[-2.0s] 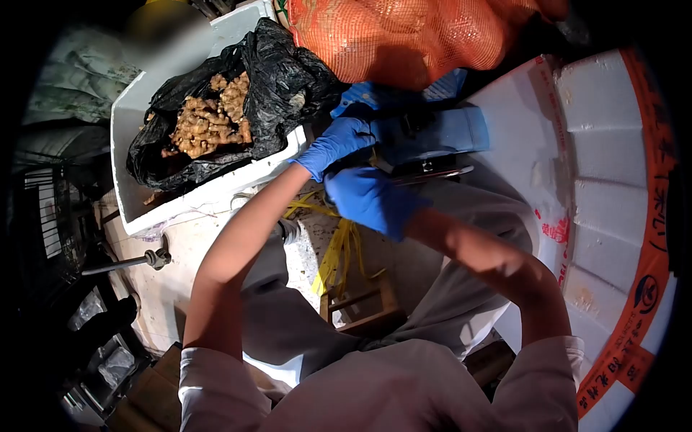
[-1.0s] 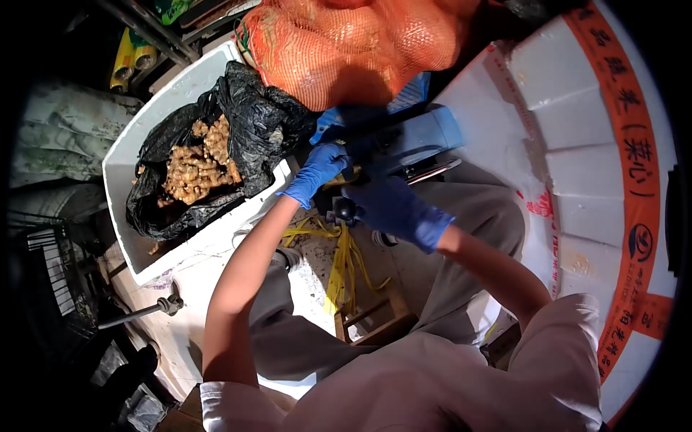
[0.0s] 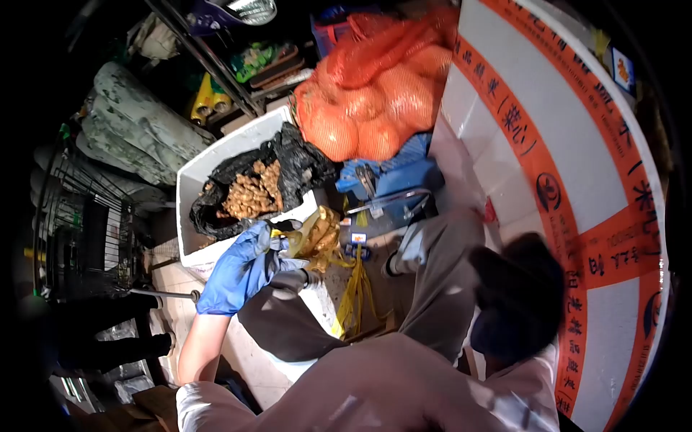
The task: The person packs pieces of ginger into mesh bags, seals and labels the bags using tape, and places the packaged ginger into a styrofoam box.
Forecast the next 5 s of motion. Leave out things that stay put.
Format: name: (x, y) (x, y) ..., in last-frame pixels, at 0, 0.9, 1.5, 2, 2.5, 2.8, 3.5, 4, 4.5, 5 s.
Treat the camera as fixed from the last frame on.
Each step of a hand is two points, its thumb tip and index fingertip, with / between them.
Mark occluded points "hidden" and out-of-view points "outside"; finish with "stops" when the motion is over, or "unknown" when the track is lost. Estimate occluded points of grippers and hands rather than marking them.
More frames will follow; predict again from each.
right hand: (450, 271)/(437, 225) (484, 252)/(486, 224) (439, 251)/(432, 249) (321, 199)/(313, 197) (305, 207)/(297, 205) (306, 196)/(300, 196) (328, 248)/(329, 246) (351, 254)/(353, 254) (361, 249)/(364, 249) (354, 243)/(353, 240)

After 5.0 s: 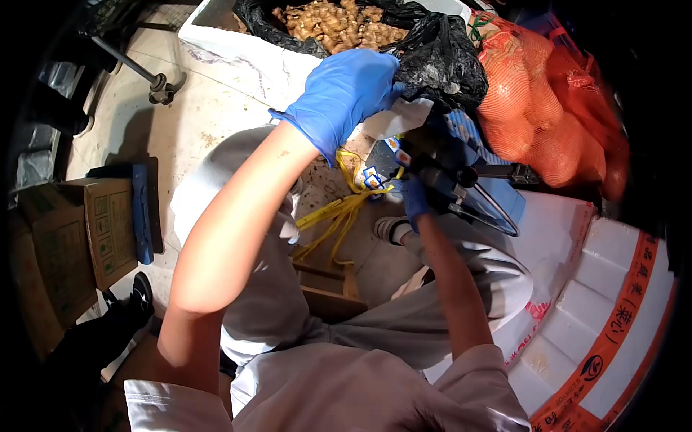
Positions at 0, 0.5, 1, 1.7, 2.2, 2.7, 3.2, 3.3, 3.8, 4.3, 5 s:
empty yellow mesh bag with label: (401, 162) (457, 162) (478, 137) (383, 105) (418, 128) (454, 119) (469, 138) (472, 147) (461, 134) (440, 128) (414, 101)
left hand: (394, 85)/(377, 76) (430, 168)/(432, 160) (463, 163)/(473, 117) (367, 38)/(364, 34) (413, 115)/(411, 104) (452, 122)/(452, 119) (449, 157)/(445, 148) (469, 172)/(463, 162) (470, 133)/(480, 118) (453, 98)/(445, 99) (388, 40)/(399, 49)
right hand: (394, 181)/(395, 177) (473, 148)/(486, 141) (481, 132)/(492, 135) (427, 179)/(425, 165) (417, 171)/(418, 159) (447, 133)/(448, 133) (494, 119)/(486, 117) (486, 115)/(481, 113) (471, 111)/(470, 93) (468, 94)/(475, 88) (450, 94)/(433, 95)

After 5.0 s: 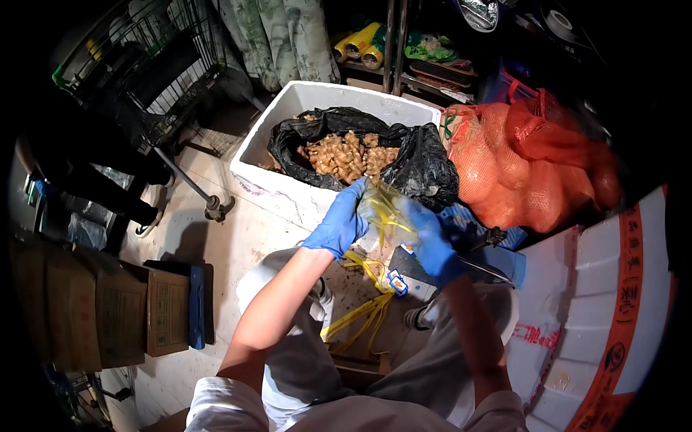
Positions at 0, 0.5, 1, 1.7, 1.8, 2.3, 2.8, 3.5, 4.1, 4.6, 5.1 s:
empty yellow mesh bag with label: (384, 214) (395, 225) (362, 239) (350, 244) (343, 254) (358, 245) (366, 243) (372, 233) (347, 226) (365, 227) (367, 237)
left hand: (364, 179)/(370, 184) (380, 214)/(383, 217) (360, 206)/(357, 215) (328, 214)/(330, 214) (328, 217)/(330, 220) (333, 234)/(330, 226) (360, 236)/(348, 219) (366, 229)/(361, 224) (331, 212)/(339, 206) (349, 228)/(353, 219) (350, 220)/(371, 223)
right hand: (401, 203)/(394, 207) (417, 213)/(402, 211) (361, 232)/(354, 223) (365, 228)/(363, 222) (343, 243)/(339, 244) (364, 256)/(359, 230) (383, 224)/(370, 222) (392, 229)/(382, 222) (354, 233)/(356, 226) (386, 224)/(377, 216) (387, 231)/(382, 217)

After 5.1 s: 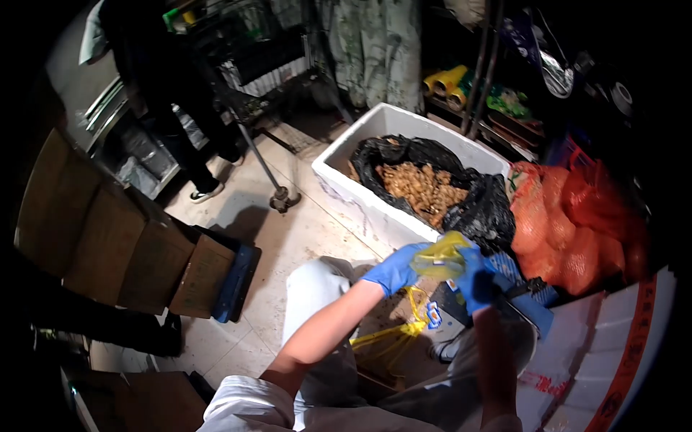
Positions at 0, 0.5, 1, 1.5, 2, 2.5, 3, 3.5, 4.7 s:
empty yellow mesh bag with label: (440, 257) (443, 275) (449, 288) (416, 246) (397, 252) (414, 268) (383, 261) (388, 263) (312, 200)
left hand: (432, 238)/(445, 246) (441, 266)/(459, 263) (460, 288)/(469, 290) (445, 223)/(442, 209) (414, 216)/(410, 212) (424, 239)/(421, 241) (391, 229)/(384, 222) (405, 233)/(404, 229) (327, 164)/(325, 158)
right hand: (458, 255)/(455, 243) (460, 257)/(446, 252) (433, 258)/(425, 254) (429, 255)/(425, 250) (406, 287)/(421, 276) (428, 265)/(428, 265) (394, 290)/(398, 280) (382, 303)/(389, 290) (346, 196)/(344, 198)

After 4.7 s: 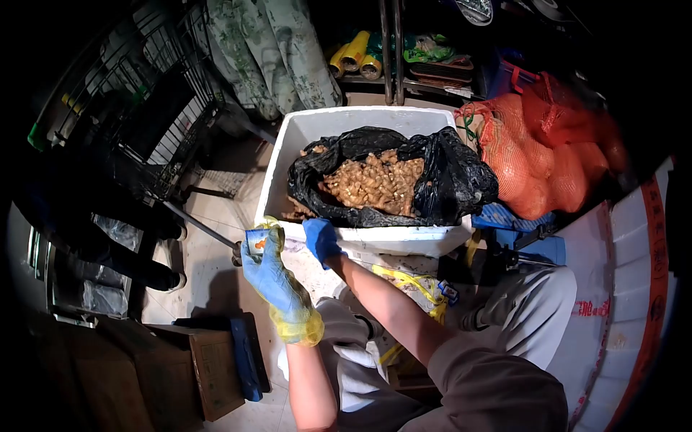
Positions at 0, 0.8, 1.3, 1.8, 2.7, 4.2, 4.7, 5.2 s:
empty yellow mesh bag with label: (279, 286) (318, 278) (341, 270) (347, 257) (325, 278) (256, 254) (283, 293) (277, 288)
styrofoam box of loose ginger with black liner: (368, 181) (371, 191) (366, 193) (363, 187) (362, 212) (375, 187) (375, 194) (374, 193)
left hand: (273, 233)/(267, 225) (323, 228)/(314, 217) (340, 220)/(333, 213) (339, 214)/(333, 209) (318, 224)/(315, 218) (268, 234)/(261, 233) (289, 272)/(281, 269) (293, 272)/(281, 266)
right hand: (307, 230)/(305, 233) (411, 222)/(414, 206) (424, 249)/(429, 229) (422, 246)/(436, 228) (404, 268)/(411, 252) (464, 219)/(468, 220) (473, 194)/(475, 197) (469, 211)/(474, 209)

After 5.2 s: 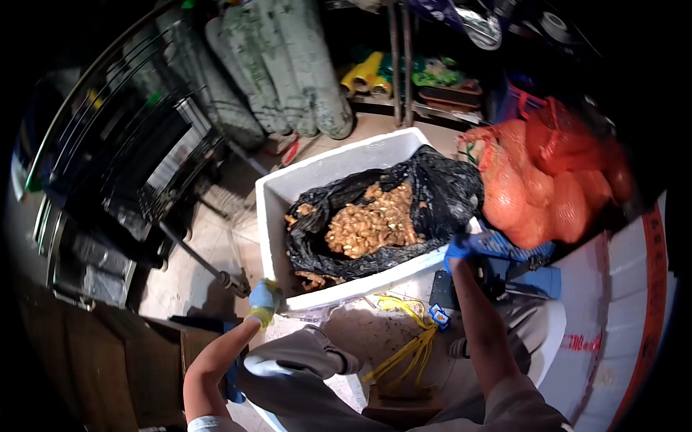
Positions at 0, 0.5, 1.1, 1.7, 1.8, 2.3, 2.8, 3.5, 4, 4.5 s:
empty yellow mesh bag with label: (264, 302) (271, 351) (292, 352) (308, 342) (329, 339) (332, 337) (327, 325) (383, 303) (374, 292) (374, 292)
styrofoam box of loose ginger with black liner: (362, 221) (364, 236) (368, 242) (366, 240) (371, 234) (374, 229) stops
bundle of yellow mesh bags: (411, 346) (411, 346) (411, 346) (411, 346) (411, 346) (411, 346) (415, 350) (420, 356) (422, 369) (422, 369)
left hand: (279, 290)/(270, 283) (290, 332)/(285, 327) (302, 319)/(301, 324) (319, 309)/(314, 315) (343, 305)/(336, 312) (351, 306)/(352, 312) (337, 285)/(332, 280) (401, 255)/(404, 245) (378, 245)/(383, 236) (379, 248)/(383, 239)
right hand: (463, 243)/(469, 241) (458, 230)/(485, 217) (450, 200)/(476, 189) (416, 248)/(444, 239) (427, 234)/(450, 223) (440, 285)/(439, 288) (445, 336)/(449, 335) (445, 366)/(445, 366) (430, 313)/(439, 299) (410, 331)/(415, 320)

